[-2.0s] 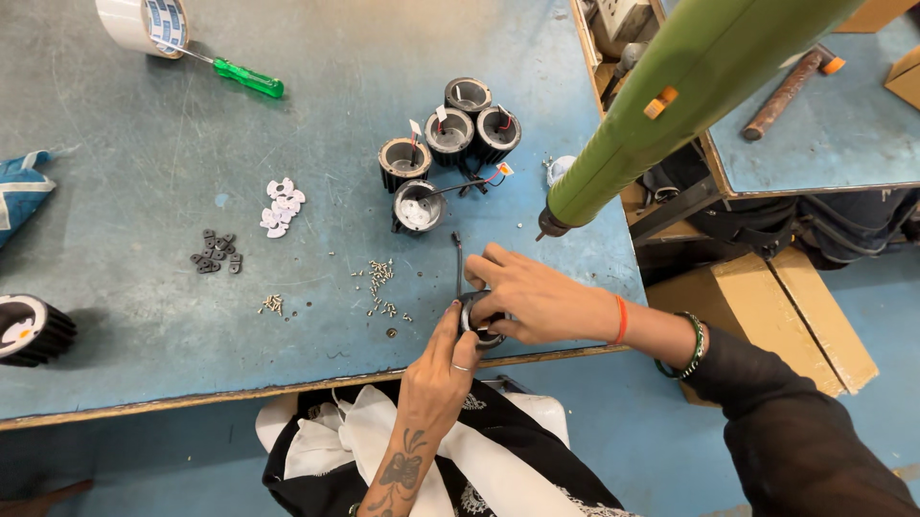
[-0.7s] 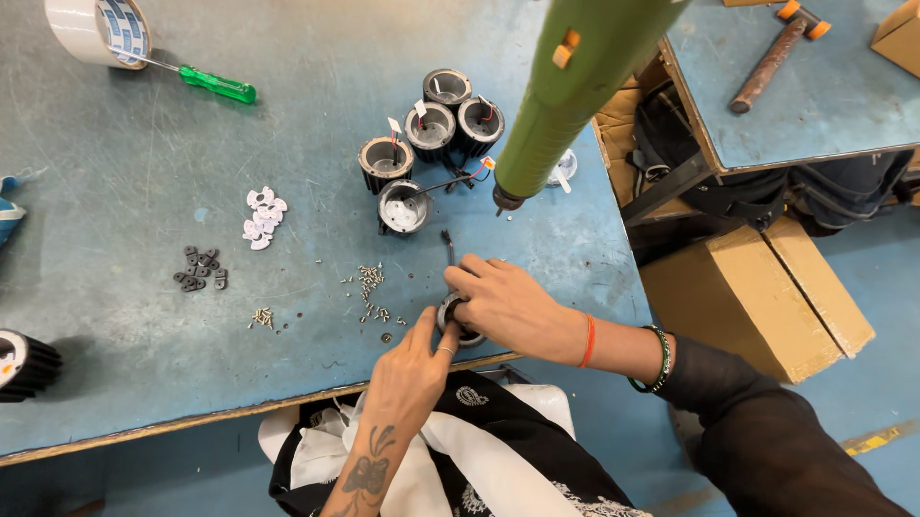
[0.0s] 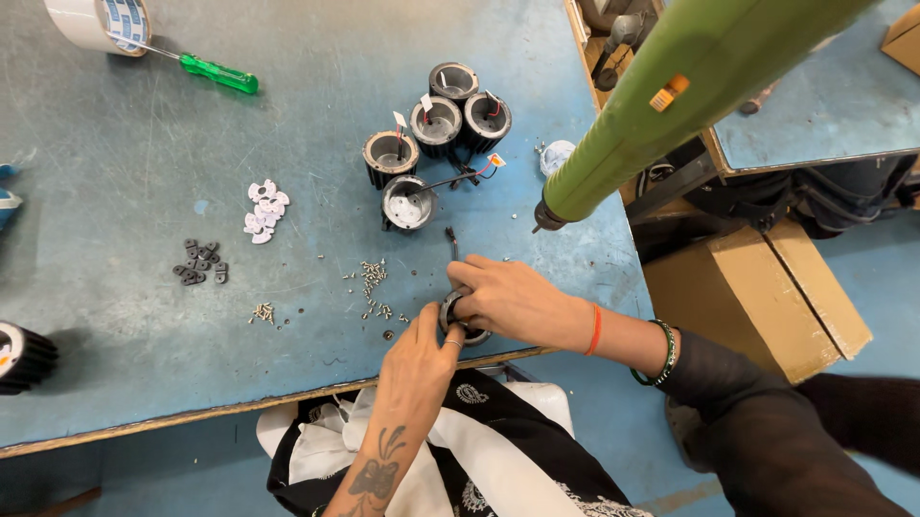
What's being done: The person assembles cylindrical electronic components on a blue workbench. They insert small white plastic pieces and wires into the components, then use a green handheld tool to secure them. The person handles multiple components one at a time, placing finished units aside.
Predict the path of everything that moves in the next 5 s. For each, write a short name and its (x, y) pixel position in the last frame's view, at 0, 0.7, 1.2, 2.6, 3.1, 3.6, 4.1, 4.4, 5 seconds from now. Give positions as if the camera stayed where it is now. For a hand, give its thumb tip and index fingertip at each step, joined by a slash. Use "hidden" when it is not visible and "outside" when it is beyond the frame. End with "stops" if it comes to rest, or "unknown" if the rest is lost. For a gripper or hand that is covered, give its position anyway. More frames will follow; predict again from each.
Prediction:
black cylindrical lamp housing with wired LED: (464, 316) (467, 314) (470, 313) (470, 315) (469, 315) (471, 312) (468, 307) (488, 293) (476, 305)
left hand: (441, 352)/(452, 324) (443, 350)/(455, 318) (450, 347)/(458, 320) (447, 349)/(457, 330) (446, 350)/(458, 323) (451, 342)/(456, 330) (458, 350)/(462, 329) (470, 329)/(477, 311) (449, 340)/(459, 309)
right hand: (473, 329)/(474, 319) (482, 317)/(477, 313) (475, 306)/(473, 302) (471, 301)/(484, 284) (471, 301)/(486, 286) (477, 306)/(463, 304) (484, 312)/(486, 307) (488, 298)/(476, 288) (480, 311)/(478, 306)

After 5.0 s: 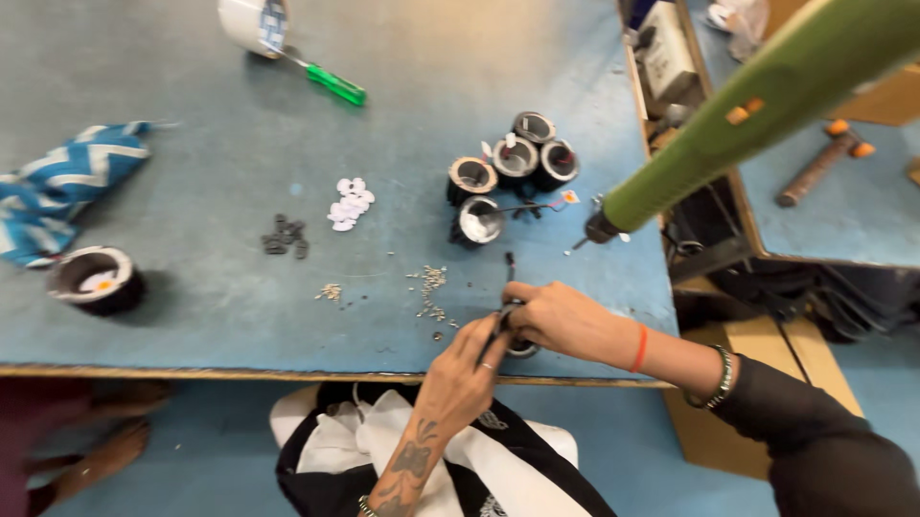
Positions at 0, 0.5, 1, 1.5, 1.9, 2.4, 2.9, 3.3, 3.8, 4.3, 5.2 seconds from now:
small white plastic LED holder: hidden hidden hidden hidden hidden hidden hidden (353, 185) (353, 166) (529, 303) (561, 316)
left hand: (488, 358)/(504, 329) (479, 366)/(495, 339) (481, 368)/(493, 342) (486, 363)/(491, 348) (484, 366)/(490, 351) (489, 365)/(494, 348) (497, 353)/(504, 339) (498, 350)/(500, 340) (500, 349)/(505, 337) (505, 339)/(506, 336) (498, 348)/(506, 335)
right hand: (521, 336)/(519, 331) (515, 342)/(518, 336) (517, 342)/(518, 339) (529, 345)/(520, 342) (536, 357)/(523, 335) (535, 345)/(525, 331) (508, 298)/(471, 279) (367, 174)/(335, 166) (344, 177)/(328, 152) (542, 328)/(526, 287) (576, 325)/(575, 308)

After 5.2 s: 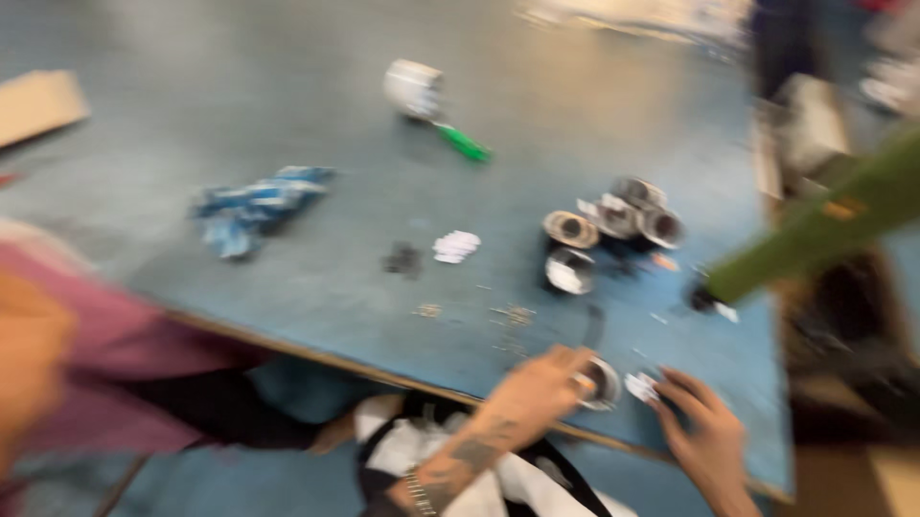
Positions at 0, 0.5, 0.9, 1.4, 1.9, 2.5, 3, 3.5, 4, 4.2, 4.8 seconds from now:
small white plastic LED holder: (641, 386) (636, 392) (632, 394) (634, 395) (590, 391) (587, 390) (588, 389) (599, 381) hidden hidden hidden
left hand: (567, 401)/(577, 389) (548, 407)/(561, 397) (546, 410)/(557, 400) (548, 411)/(563, 396) (552, 409)/(563, 397) (565, 407)/(564, 396) (560, 412)/(560, 403) (565, 411)/(568, 394) (565, 407)/(564, 393) (565, 406)/(562, 395) (575, 410)/(571, 396)
right hand: (656, 399)/(658, 380) (625, 407)/(642, 383) (625, 410)/(638, 380) (627, 406)/(637, 380) (601, 416)/(596, 389) (614, 418)/(603, 396) (615, 420)/(611, 409) (611, 408)/(613, 406) (598, 406)/(600, 398) (601, 407)/(589, 386) (620, 431)/(602, 401)

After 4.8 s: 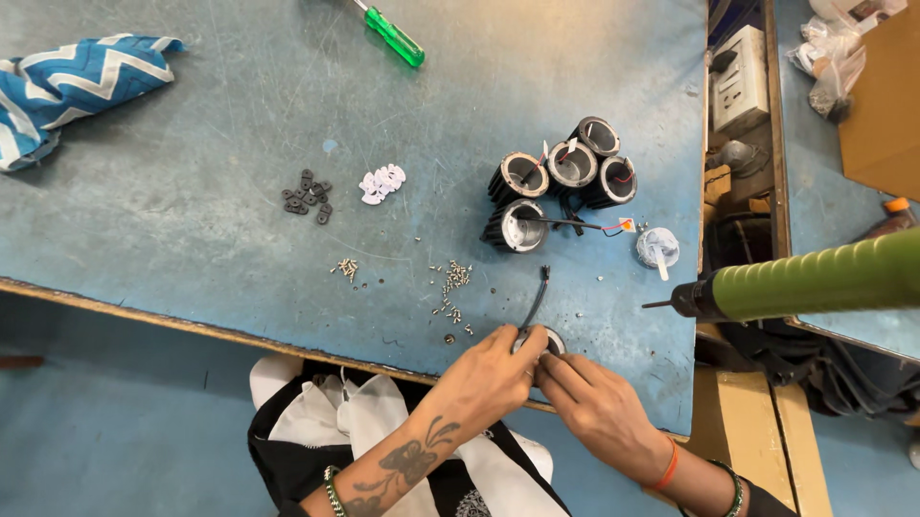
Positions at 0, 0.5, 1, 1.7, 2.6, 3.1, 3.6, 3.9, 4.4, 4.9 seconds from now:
left hand: (512, 375)/(510, 360) (505, 384)/(507, 364) (494, 382)/(499, 367) (492, 381)/(498, 367) (491, 380)/(498, 366) (494, 381)/(498, 368) (491, 383)/(497, 369) (490, 383)/(498, 369) (484, 385)/(496, 370) (488, 382)/(493, 375)
right hand: (558, 395)/(543, 366) (548, 376)/(545, 358) (538, 374)/(532, 353) (547, 365)/(540, 356) (532, 358)/(529, 350) (553, 368)/(531, 358) (535, 367)/(531, 357) (534, 365)/(530, 356) (532, 367)/(526, 361) (530, 364)/(519, 346)

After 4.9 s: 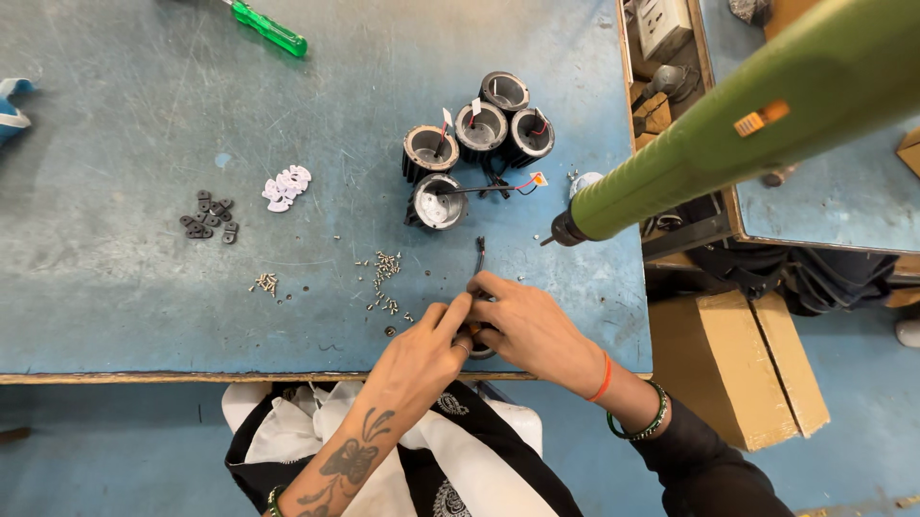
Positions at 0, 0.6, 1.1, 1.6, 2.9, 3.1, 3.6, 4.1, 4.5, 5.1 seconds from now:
left hand: (443, 359)/(447, 351) (447, 359)/(452, 341) (446, 361)/(454, 342) (448, 359)/(456, 339) (454, 363)/(456, 342) (456, 361)/(457, 340) stops
right hand: (480, 333)/(466, 317) (484, 384)/(489, 341) (481, 382)/(495, 339) (487, 379)/(489, 336) (481, 379)/(485, 337) (481, 377)/(485, 339) (487, 364)/(487, 337) (487, 363)/(489, 340) (486, 362)/(485, 336) (485, 362)/(482, 333)

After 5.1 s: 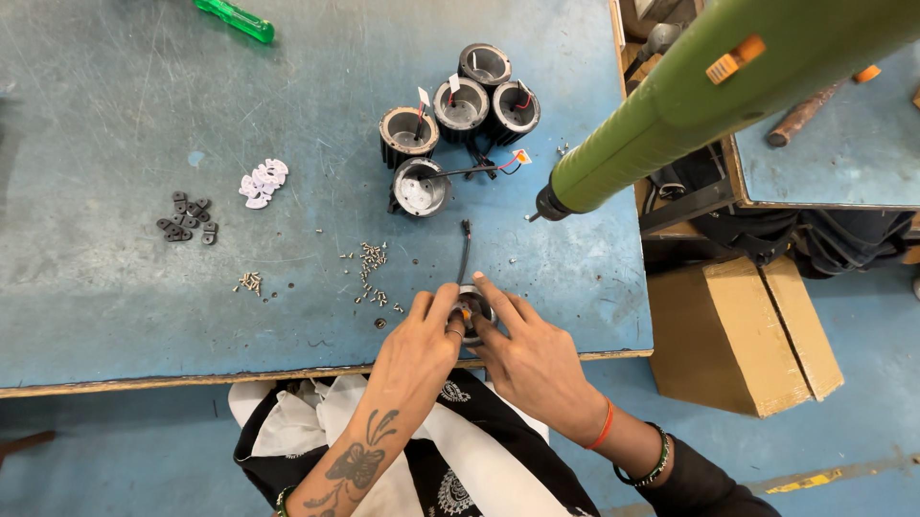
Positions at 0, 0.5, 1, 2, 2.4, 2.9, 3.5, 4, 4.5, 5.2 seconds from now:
left hand: (441, 340)/(447, 322) (438, 346)/(448, 321) (432, 360)/(451, 319) (444, 344)/(451, 317) (441, 349)/(450, 319) (447, 347)/(456, 305) (448, 341)/(450, 321) (436, 359)/(448, 322) (439, 355)/(444, 325) (439, 353)/(447, 316)
right hand: (480, 348)/(475, 319) (478, 369)/(478, 330) (492, 355)/(478, 331) (479, 318)/(472, 302) (482, 318)/(483, 306) (480, 317)/(470, 307) (494, 317)/(471, 306) (501, 350)/(480, 325) (497, 342)/(478, 319) (499, 340)/(475, 313)

